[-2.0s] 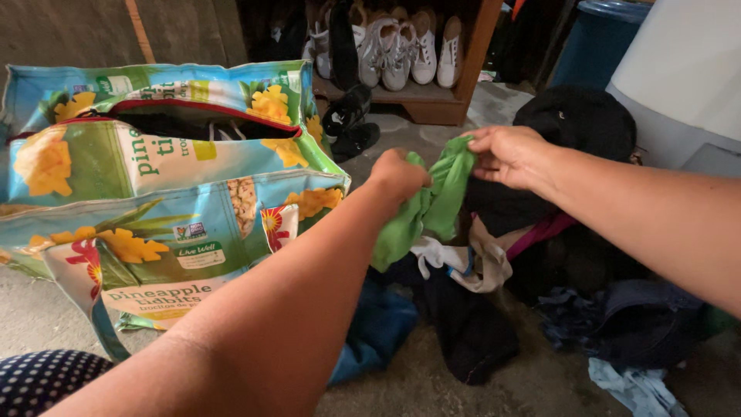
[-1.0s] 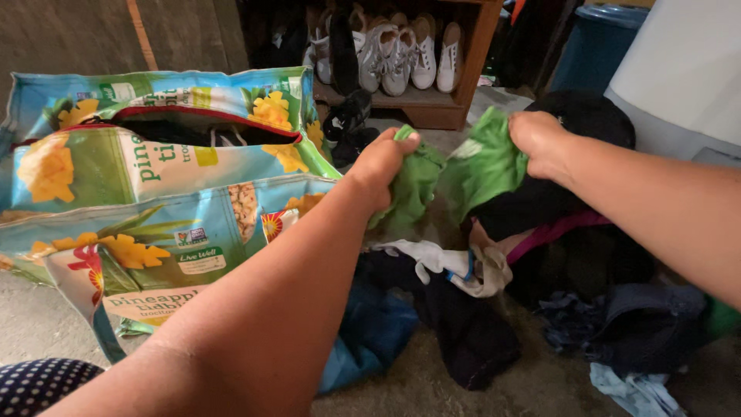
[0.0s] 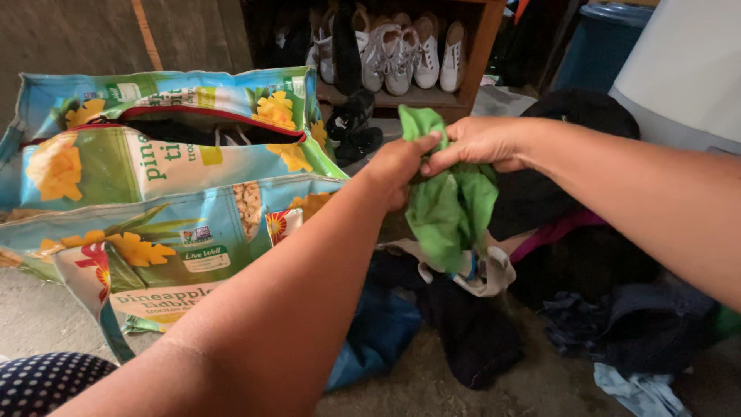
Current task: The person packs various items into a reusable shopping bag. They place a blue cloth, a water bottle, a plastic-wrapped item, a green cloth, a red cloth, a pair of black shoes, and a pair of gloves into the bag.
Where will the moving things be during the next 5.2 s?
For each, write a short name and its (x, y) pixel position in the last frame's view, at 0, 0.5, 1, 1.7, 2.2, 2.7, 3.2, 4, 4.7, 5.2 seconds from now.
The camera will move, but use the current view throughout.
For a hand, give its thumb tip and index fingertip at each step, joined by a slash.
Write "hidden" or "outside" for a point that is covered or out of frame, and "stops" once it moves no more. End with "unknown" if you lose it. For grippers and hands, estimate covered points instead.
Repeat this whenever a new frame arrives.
green cloth: (449, 203) (427, 192) (455, 191) (443, 224) (434, 197) (390, 213) (406, 219) (371, 267) (341, 307) (383, 329)
blue rubber gloves: (375, 336) (375, 336) (375, 336) (375, 336) (375, 336) (375, 336) (375, 336) (413, 282) (417, 281) (431, 296)
left hand: (433, 135)/(437, 147) (418, 139)/(436, 143) (459, 170)/(466, 185) (405, 248)/(403, 254) (412, 120)/(424, 129) (397, 150)/(387, 135) (403, 198)/(399, 180) (395, 229)/(385, 221) (408, 366)/(397, 345) (417, 332)/(410, 321)
right hand: (429, 175)/(426, 162) (437, 117)/(426, 125) (463, 98)/(450, 100) (522, 106)/(517, 99) (440, 121)/(428, 122) (416, 290)/(409, 288) (395, 351)/(386, 336) (457, 233)/(445, 228) (445, 246)/(430, 245) (453, 243)/(440, 246)

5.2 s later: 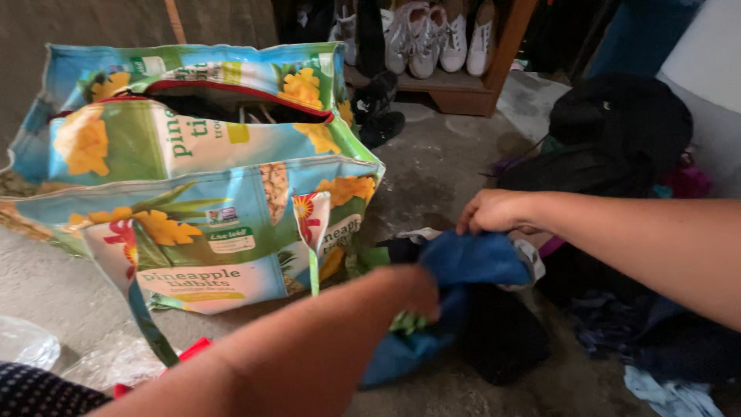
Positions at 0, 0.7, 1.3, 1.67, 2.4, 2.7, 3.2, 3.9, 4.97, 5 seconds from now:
green cloth: (399, 315) (407, 251) (440, 173) (414, 171) (368, 326) (355, 373) (337, 362) stops
blue rubber gloves: (452, 284) (472, 205) (528, 123) (528, 105) (441, 286) (443, 358) (389, 366) (396, 389) stops
red cloth bag: (185, 357) (185, 357) (185, 357) (185, 357) (185, 357) (185, 357) (185, 357) (185, 357) outside outside
left hand: (435, 320)/(427, 309) (451, 183)/(455, 184) (471, 45)/(437, 60) (533, 64)/(454, 37) (472, 240)/(473, 247) (465, 340)/(465, 353) (402, 299)/(387, 296) (330, 317)/(341, 310) (249, 276)/(268, 280) (249, 274)/(267, 278)
right hand: (476, 231)/(461, 233) (489, 130)/(475, 158) (525, 62)/(512, 69) (523, 41)/(495, 47) (496, 172)/(490, 175) (481, 195)/(475, 198) (438, 239)/(433, 238) (351, 318)/(344, 317) outside/(248, 387) (237, 416)/(246, 388)

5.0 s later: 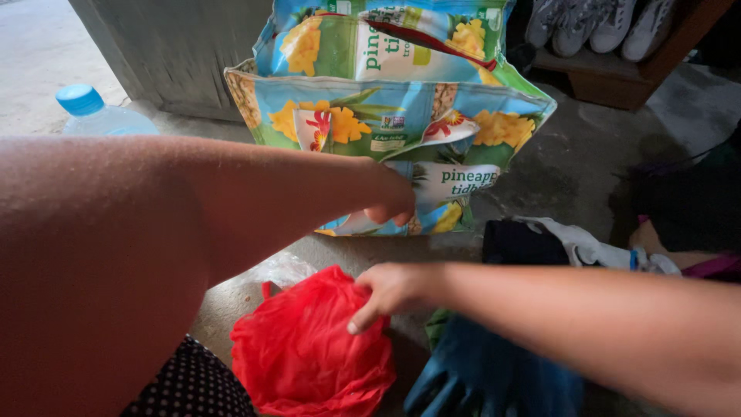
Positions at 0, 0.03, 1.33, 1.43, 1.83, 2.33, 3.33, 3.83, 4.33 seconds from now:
red cloth bag: (310, 345) (310, 345) (695, 211) (691, 198) (709, 181) (726, 150) (649, 204) (607, 195) (579, 205)
clear plastic wrapper: (266, 281) (266, 281) (592, 232) (579, 223) (585, 201) (547, 243) (722, 83) outside (740, 37)
left hand: (376, 216)/(388, 224) (376, 214)/(388, 222) (597, 185)/(587, 187) (578, 187)/(565, 188) (567, 190)/(559, 188) (539, 205)/(529, 207) (645, 65)/(632, 85) (672, 62)/(649, 86) (636, 94)/(622, 99)
right hand: (356, 325)/(361, 306) (357, 324)/(360, 307) (687, 99)/(665, 96) (712, 89)/(697, 88) outside/(730, 81) outside (712, 3)/(692, 25) (674, 1)/(650, 15) (686, 26)/(675, 31)

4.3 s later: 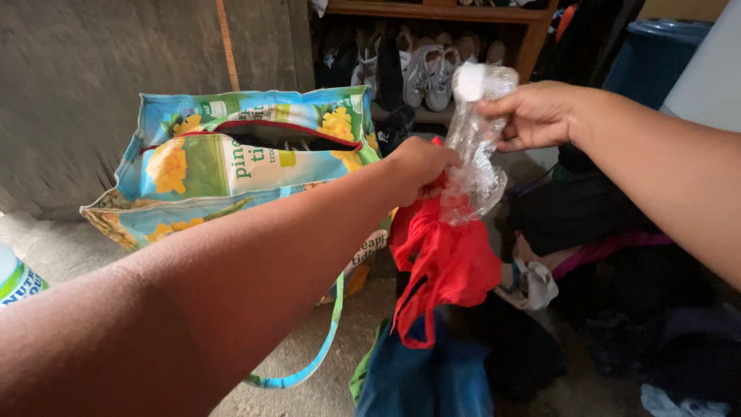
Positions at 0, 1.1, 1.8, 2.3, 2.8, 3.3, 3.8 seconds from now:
red cloth bag: (446, 255) (454, 244) (444, 241) (445, 230) (443, 208) (477, 183) (485, 164)
clear plastic wrapper: (475, 145) (509, 121) (495, 114) (509, 140) hidden hidden hidden
left hand: (463, 160)/(455, 164) (491, 140)/(466, 155) (451, 143)/(447, 165) (418, 156)/(428, 147) (438, 117)/(451, 97) (441, 145)/(431, 141) (467, 82)/(484, 88)
right hand: (481, 109)/(476, 112) (495, 88)/(486, 87) (516, 101)/(514, 105) (546, 132)/(542, 140) (458, 154)/(450, 168) (509, 123)/(499, 120) (491, 139)/(476, 148)

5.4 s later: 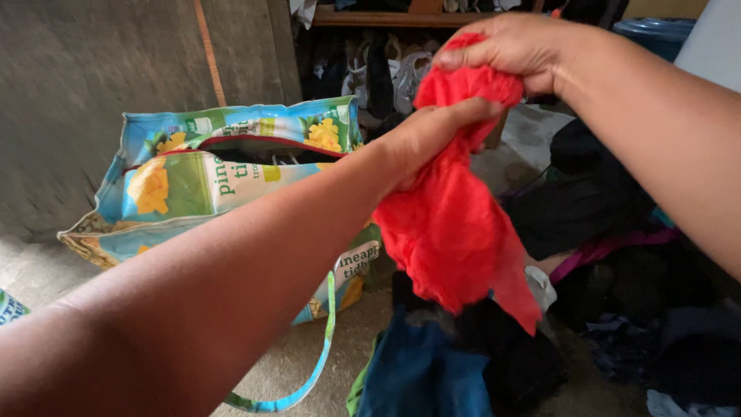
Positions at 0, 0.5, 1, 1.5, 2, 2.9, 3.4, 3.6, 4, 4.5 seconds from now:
red cloth bag: (454, 197) (393, 102) (395, 107) (430, 129) (385, 133) (405, 105) (422, 113) (415, 114) (346, 91) (340, 119)
left hand: (486, 125)/(477, 143) (354, 92)/(349, 67) (388, 53)/(404, 53) (401, 86)/(416, 44) (366, 57)/(370, 47) (409, 64)/(420, 65) (424, 62)/(430, 78) (425, 63)/(429, 85) (328, 158)/(313, 165) (317, 196)/(306, 187)
right hand: (450, 53)/(441, 59) (463, 55)/(454, 59) (393, 148)/(397, 167) (445, 169)/(429, 171) (412, 183)/(401, 199) (407, 92)/(410, 55) (429, 77)/(414, 90) (425, 82)/(409, 96) (368, 88)/(374, 66) (327, 180)/(313, 175)

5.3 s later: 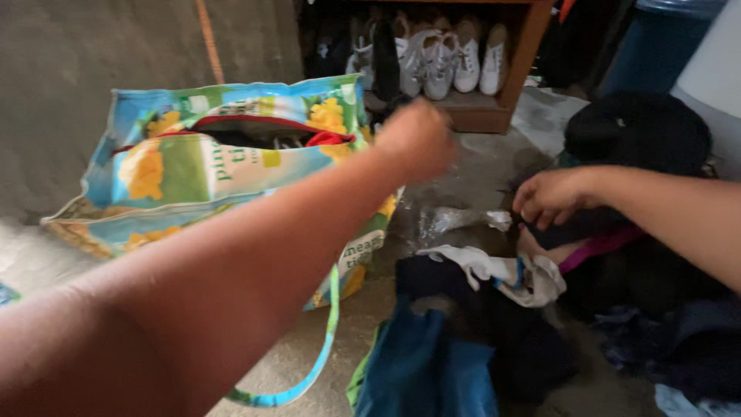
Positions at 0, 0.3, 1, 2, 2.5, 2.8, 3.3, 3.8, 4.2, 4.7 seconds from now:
white work gloves: (500, 272) (500, 272) (486, 274) (439, 257) (441, 254) (454, 230) (490, 203) (475, 216) (455, 240) (452, 228)
dark navy cloth: (504, 324) (504, 324) (504, 324) (504, 324) (499, 274) (498, 166) (478, 137) (471, 161) (449, 184) (439, 171)
left hand: (447, 150)/(427, 142) (457, 253)/(441, 245) (423, 286)/(416, 282) (451, 247)/(433, 208) (448, 245)/(431, 205) (463, 216)/(443, 185) (489, 187)/(479, 141) (474, 190)/(457, 157) (459, 214)/(435, 185) (458, 208)/(439, 191)
right hand: (524, 216)/(516, 212) (537, 269)/(527, 258) (500, 311)/(500, 280) (477, 265)/(478, 264) (510, 259)/(506, 244) (522, 167)/(515, 157) (492, 131)/(475, 112) (499, 150)/(484, 140) (528, 224)/(524, 227) (488, 254)/(482, 239)

